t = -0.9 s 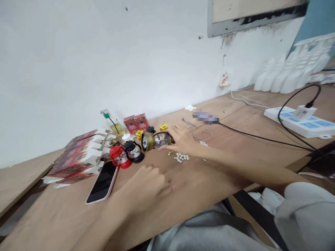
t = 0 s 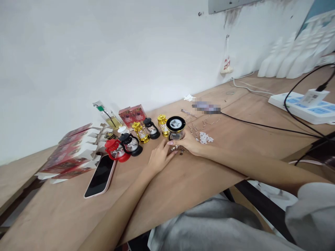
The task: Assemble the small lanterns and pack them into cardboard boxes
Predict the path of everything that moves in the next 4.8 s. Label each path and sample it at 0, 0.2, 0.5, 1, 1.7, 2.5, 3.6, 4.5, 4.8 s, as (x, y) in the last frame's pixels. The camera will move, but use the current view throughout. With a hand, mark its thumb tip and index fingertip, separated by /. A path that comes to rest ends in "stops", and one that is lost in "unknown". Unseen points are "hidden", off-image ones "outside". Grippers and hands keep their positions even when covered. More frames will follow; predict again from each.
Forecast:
bronze mini lantern: (176, 128) (177, 127) (174, 130) (174, 135) (171, 143) (169, 146) (169, 146) (180, 123) (178, 125)
left hand: (176, 152)/(172, 147) (176, 152)/(173, 148) (177, 151)/(174, 147) (177, 150)/(176, 149) (144, 135)/(141, 138) (158, 143)/(155, 144) (164, 148)/(165, 146) (165, 148)/(164, 146) (167, 148)/(166, 146)
right hand: (168, 145)/(168, 132) (168, 144)/(169, 132) (167, 147)/(169, 136) (166, 149)/(167, 138) (167, 151)/(171, 140) (168, 151)/(170, 141) (168, 150)/(170, 141) (171, 134)/(176, 123) (170, 136)/(175, 123)

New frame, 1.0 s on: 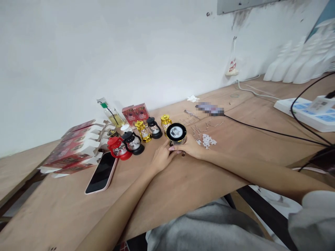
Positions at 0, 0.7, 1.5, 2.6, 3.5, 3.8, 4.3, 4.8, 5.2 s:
bronze mini lantern: (177, 135) (174, 143) (171, 146) (172, 146) (184, 123) (182, 125) (180, 128) (178, 130) (177, 131)
left hand: (179, 150)/(178, 150) (148, 134)/(145, 137) (161, 143)/(158, 143) (167, 148)/(169, 146) (167, 148)/(167, 146) (169, 147)/(168, 146) (173, 150)/(174, 150) (170, 148)/(171, 149) (176, 154)/(176, 152)
right hand: (169, 149)/(170, 138) (170, 151)/(174, 140) (171, 151)/(173, 141) (170, 150)/(173, 141) (175, 134)/(180, 123) (174, 136)/(179, 124) (171, 141)/(176, 128) unknown

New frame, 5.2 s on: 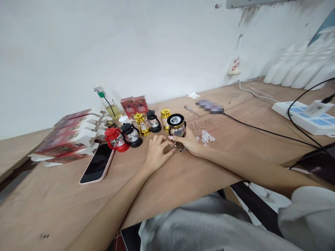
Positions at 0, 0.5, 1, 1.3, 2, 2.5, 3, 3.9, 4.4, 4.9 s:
bronze mini lantern: (177, 125) (174, 127) (175, 126) (175, 127) (172, 133) (170, 137) (171, 135) (175, 128) (175, 129) (173, 134)
left hand: (175, 149)/(174, 147) (175, 149)/(172, 147) (174, 148)/(171, 148) (174, 147)/(172, 147) (165, 136)/(165, 136) (164, 136)/(165, 136) (161, 134)/(160, 134) (174, 147)/(171, 147) (169, 142)/(167, 143) (158, 134)/(159, 134)

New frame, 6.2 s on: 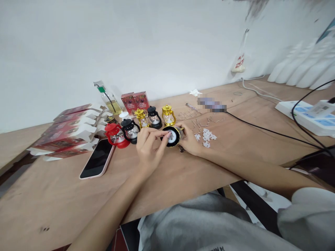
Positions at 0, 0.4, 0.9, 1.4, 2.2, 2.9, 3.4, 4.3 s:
bronze mini lantern: (173, 135) (173, 136) (173, 134) (177, 125) (192, 109) (192, 110) (172, 136) (171, 134)
white plastic battery cover: hidden hidden hidden hidden hidden hidden (149, 130) (171, 136)
left hand: (168, 134)/(167, 133) (168, 137)/(169, 136) (168, 137)/(170, 133) (164, 138)/(165, 134) (197, 141)/(193, 139) (186, 132)/(186, 132) (149, 130)/(147, 127) (164, 141)/(173, 139)
right hand: (169, 140)/(173, 130) (170, 139)/(173, 130) (169, 140)/(173, 130) (170, 135)/(177, 123) (183, 117)/(192, 104) (182, 117)/(190, 104) (168, 145)/(173, 132) (168, 143)/(172, 131)

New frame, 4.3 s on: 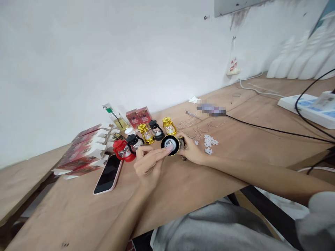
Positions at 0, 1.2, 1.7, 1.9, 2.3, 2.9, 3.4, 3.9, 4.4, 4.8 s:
bronze mini lantern: (172, 144) (173, 148) (173, 148) (173, 148) (172, 148) (174, 148) (176, 150) (174, 148) (181, 147) (182, 151)
white plastic battery cover: (170, 147) (170, 148) (169, 148) (170, 149) (169, 149) (172, 149) (174, 153) (173, 150) (178, 156) hidden
left hand: (164, 153)/(171, 150) (168, 156)/(171, 155) (168, 154)/(170, 154) (169, 155)/(171, 156) (168, 154)/(169, 154) (177, 154)/(173, 142) (179, 155)/(174, 142) (171, 149)/(172, 139) (176, 156)/(174, 148) (184, 167)/(191, 159)
right hand: (170, 153)/(174, 141) (172, 152)/(174, 143) (172, 153)/(174, 142) (172, 152)/(174, 142) (172, 152)/(174, 143) (173, 152)/(175, 143) (176, 150)/(175, 143) (175, 150)/(175, 142) (179, 139)/(177, 136) (178, 140)/(173, 136)

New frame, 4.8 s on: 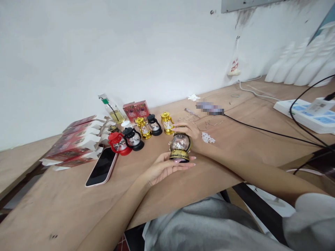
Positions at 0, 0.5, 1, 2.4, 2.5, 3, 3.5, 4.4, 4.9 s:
bronze mini lantern: (180, 146) (179, 143) (178, 144) (177, 143) (177, 143) (177, 143) (182, 128) (191, 113) (190, 113)
white plastic battery cover: hidden hidden hidden hidden hidden hidden (180, 128) (191, 107) (191, 107)
left hand: (181, 162)/(188, 156) (173, 152)/(189, 154) (172, 152)/(183, 155) (170, 153)/(182, 156) (171, 153)/(182, 156) (171, 153)/(181, 157) (169, 145)/(177, 146) (182, 136)/(180, 135) (182, 136)/(181, 137)
right hand: (176, 136)/(171, 132) (178, 134)/(173, 129) (178, 134)/(172, 129) (177, 134)/(173, 129) (177, 134)/(173, 129) (177, 134)/(172, 130) (180, 129)/(180, 122) (181, 122)/(185, 116) (181, 123)/(185, 116)

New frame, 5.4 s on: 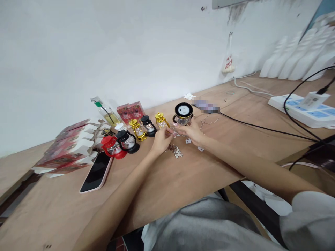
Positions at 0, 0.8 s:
bronze mini lantern: (183, 115) (172, 133)
white plastic battery cover: (184, 110) (171, 132)
left hand: (174, 134)/(173, 135) (158, 137)/(153, 141)
right hand: (173, 124)/(178, 118) (168, 141)/(169, 130)

